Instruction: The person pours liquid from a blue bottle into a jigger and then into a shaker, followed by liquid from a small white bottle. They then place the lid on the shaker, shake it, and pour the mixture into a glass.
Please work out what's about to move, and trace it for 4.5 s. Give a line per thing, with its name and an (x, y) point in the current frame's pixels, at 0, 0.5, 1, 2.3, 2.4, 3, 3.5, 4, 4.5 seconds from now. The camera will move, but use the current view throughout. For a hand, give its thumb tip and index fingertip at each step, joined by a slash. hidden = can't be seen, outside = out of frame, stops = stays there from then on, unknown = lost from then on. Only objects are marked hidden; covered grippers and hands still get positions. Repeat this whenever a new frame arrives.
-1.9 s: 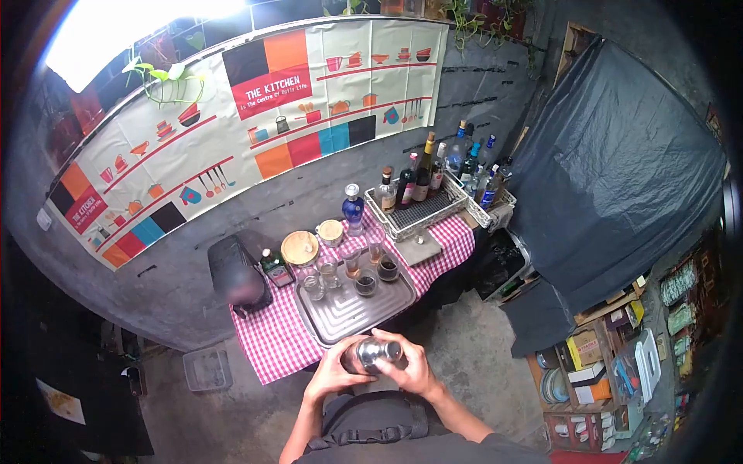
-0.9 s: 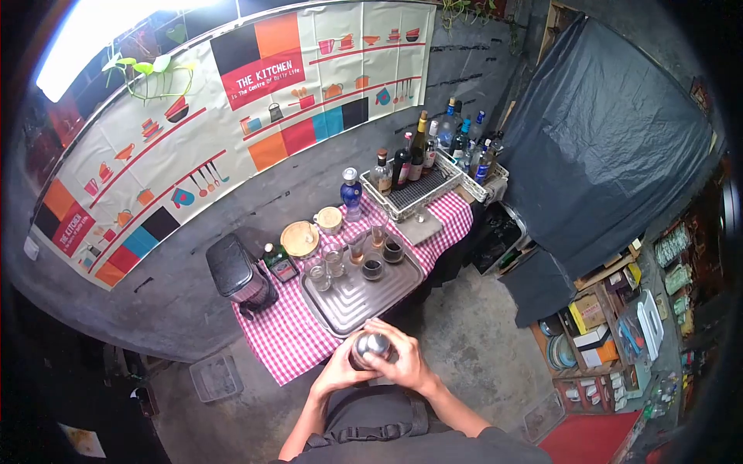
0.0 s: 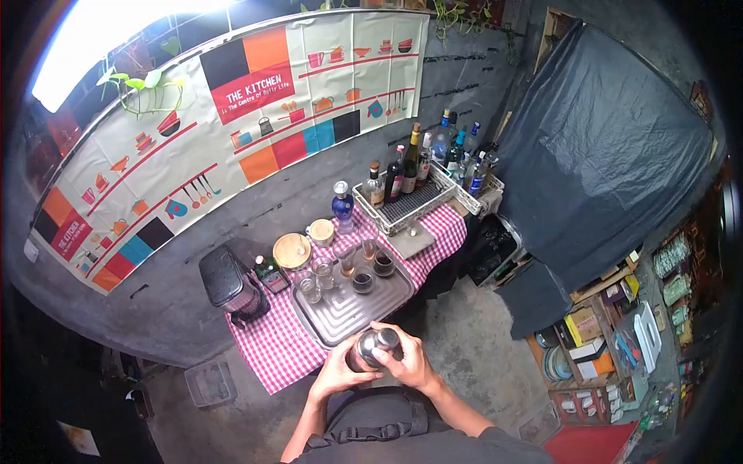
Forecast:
steel shaker cup: (363, 355) (375, 351) (375, 353) (350, 366) (350, 368) (364, 379) (364, 348) (388, 296) (390, 281)
steel shaker lid: (382, 342) (391, 347) (382, 341) (350, 360) (349, 363) (392, 362) (434, 330) (432, 229) (430, 219)
left hand: (379, 377)/(373, 339) (393, 366)/(379, 330) (392, 372)/(381, 333) (363, 376)/(351, 347) (365, 378)/(353, 352) (370, 400)/(373, 362) (373, 366)/(370, 334) (404, 308)/(386, 282) (407, 288)/(387, 268)
right hand: (373, 356)/(376, 328) (387, 358)/(382, 328) (380, 353)/(375, 323) (334, 369)/(346, 344) (334, 374)/(342, 349) (393, 372)/(387, 349) (444, 314)/(434, 321) (433, 216)/(437, 228) (432, 220)/(435, 223)

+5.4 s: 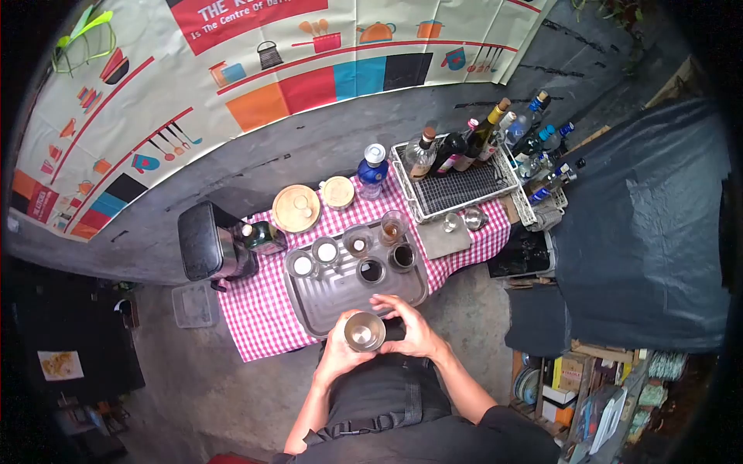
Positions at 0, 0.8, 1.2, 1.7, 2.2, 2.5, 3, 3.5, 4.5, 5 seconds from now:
steel shaker cup: (365, 332) (313, 333) (317, 290) (314, 277) (313, 277) (313, 277) (321, 273) (332, 269) stops
left hand: (377, 351)/(363, 317) (302, 346)/(297, 323) (306, 336)/(303, 316) stops
right hand: (377, 355)/(377, 295) (294, 346)/(319, 313) (304, 303)/(327, 273) (308, 290)/(324, 260) (309, 290)/(321, 259) (309, 288)/(320, 258) (309, 286)/(332, 257) (320, 282)/(347, 256) (322, 278)/(345, 249) (321, 277)/(345, 249)

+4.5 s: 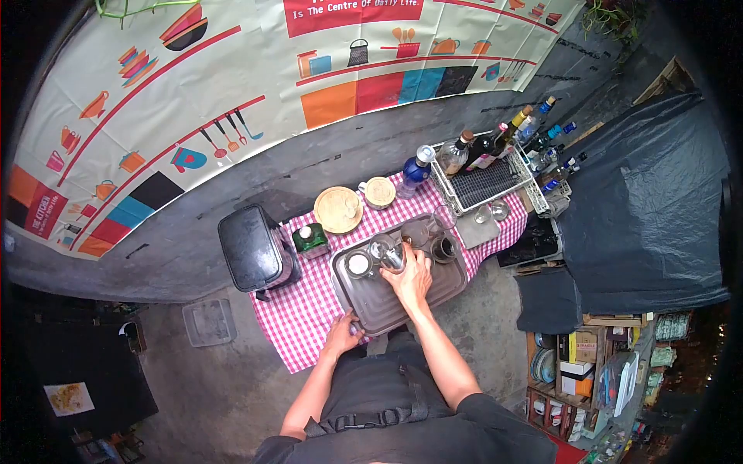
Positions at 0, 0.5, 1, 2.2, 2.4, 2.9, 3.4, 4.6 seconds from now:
steel shaker cup: (394, 260) (394, 259) (382, 269) (377, 271) (383, 264) (393, 260) (390, 255) (368, 258)
right hand: (384, 273)/(406, 243) (384, 272)/(407, 243) (374, 285)/(392, 253) (371, 282)/(384, 252) (372, 280)/(391, 248) (387, 273)/(406, 242) (380, 271)/(402, 242) (365, 273)/(380, 241)

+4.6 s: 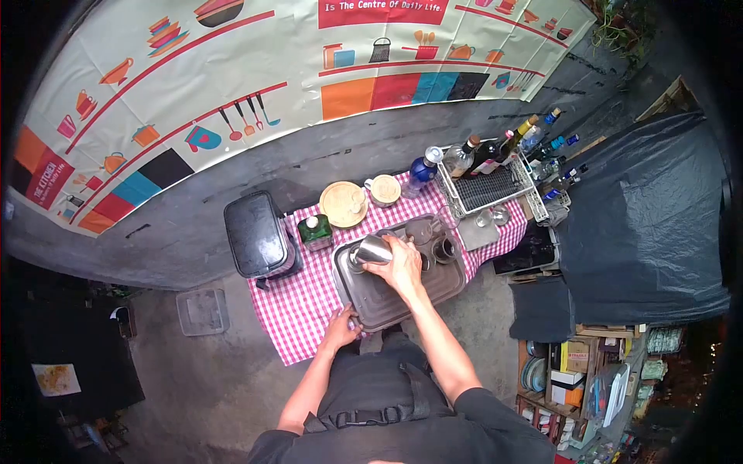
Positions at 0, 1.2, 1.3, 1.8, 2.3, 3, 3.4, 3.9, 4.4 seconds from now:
steel shaker cup: (373, 252) (418, 343) (432, 347) (483, 360) (500, 308) (500, 247) (509, 232) (516, 219) (511, 210)
steel shaker lid: (499, 216) (499, 216) (499, 216) (499, 216) (499, 216) (501, 215) (497, 217) (526, 204) (516, 206)
left hand: (361, 328)/(355, 314) (415, 359)/(409, 326) (429, 362)/(421, 330) (479, 371)/(473, 346) (499, 320)/(488, 294) (503, 261)/(487, 239) (512, 242)/(495, 228) (517, 232)/(503, 213) (511, 224)/(498, 204)
right hand: (369, 266)/(385, 235) (408, 361)/(422, 325) (424, 365)/(432, 328) (483, 374)/(480, 342) (501, 322)/(499, 291) (505, 230)/(512, 204) (501, 226)/(501, 203) (531, 216)/(525, 193) (515, 216)/(520, 196)

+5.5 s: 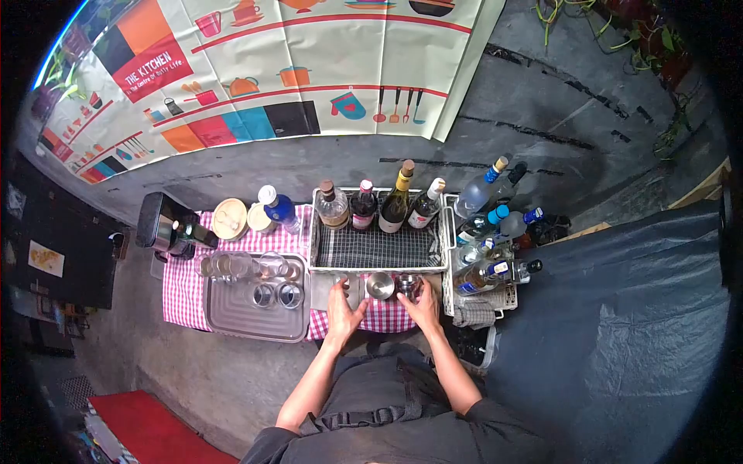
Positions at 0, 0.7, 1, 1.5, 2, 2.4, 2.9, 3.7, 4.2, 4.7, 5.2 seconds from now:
squat clear liquor bottle: (332, 208) (332, 208) (332, 208) (332, 208) (332, 208) (332, 208) (332, 207) (346, 297) (311, 362) (282, 384) (293, 386)
brown-topped cork stopper: (326, 186) (326, 186) (326, 186) (326, 186) (326, 186) (326, 186) (318, 190) (320, 286) (273, 352) hidden hidden
left hand: (365, 302)/(345, 278) (336, 283)/(332, 284) (341, 278)/(337, 283) (344, 281)/(336, 295) (328, 280)/(322, 297) (330, 221)/(308, 206) (328, 201)/(325, 186) (341, 297)/(330, 274) (299, 345)/(304, 344) (291, 379)/(279, 376) (301, 388)/(295, 384)
right hand: (399, 296)/(424, 276) (416, 274)/(415, 287) (432, 268)/(436, 293) (459, 240)/(466, 223) (421, 232)/(435, 205) (438, 245)/(448, 220) (445, 257)/(450, 241) (344, 327)/(353, 273) (331, 391)/(319, 330) (267, 375)/(287, 369) (286, 383)/(305, 384)

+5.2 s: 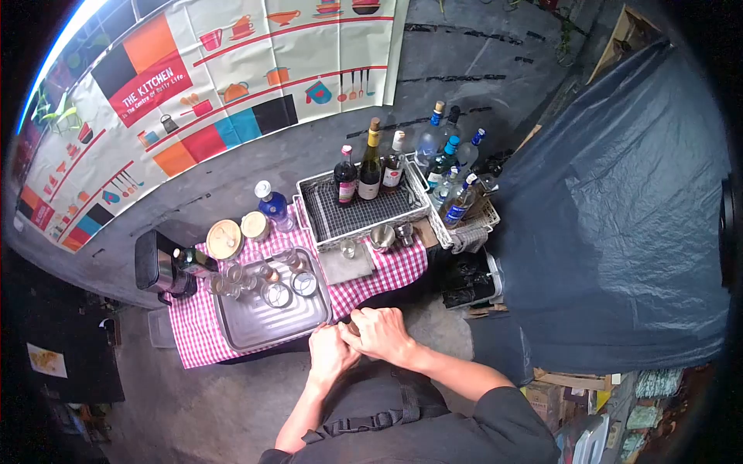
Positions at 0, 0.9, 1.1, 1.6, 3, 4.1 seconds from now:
squat clear liquor bottle: (346, 345) (381, 326) (374, 319) (373, 297) (369, 293) (354, 292)
brown-topped cork stopper: hidden (413, 291) (418, 277) (413, 204) (393, 207) (393, 207)
left hand: (355, 338)/(348, 339) (391, 317)/(386, 317) (385, 309)/(380, 309) (376, 285)/(376, 285) (368, 278)/(368, 280) (351, 273)/(348, 278)
right hand: (342, 328)/(359, 323) (411, 278)/(411, 294) (418, 274)/(414, 279) (405, 211)/(410, 201) (397, 247)/(408, 230) (353, 253)/(352, 233)

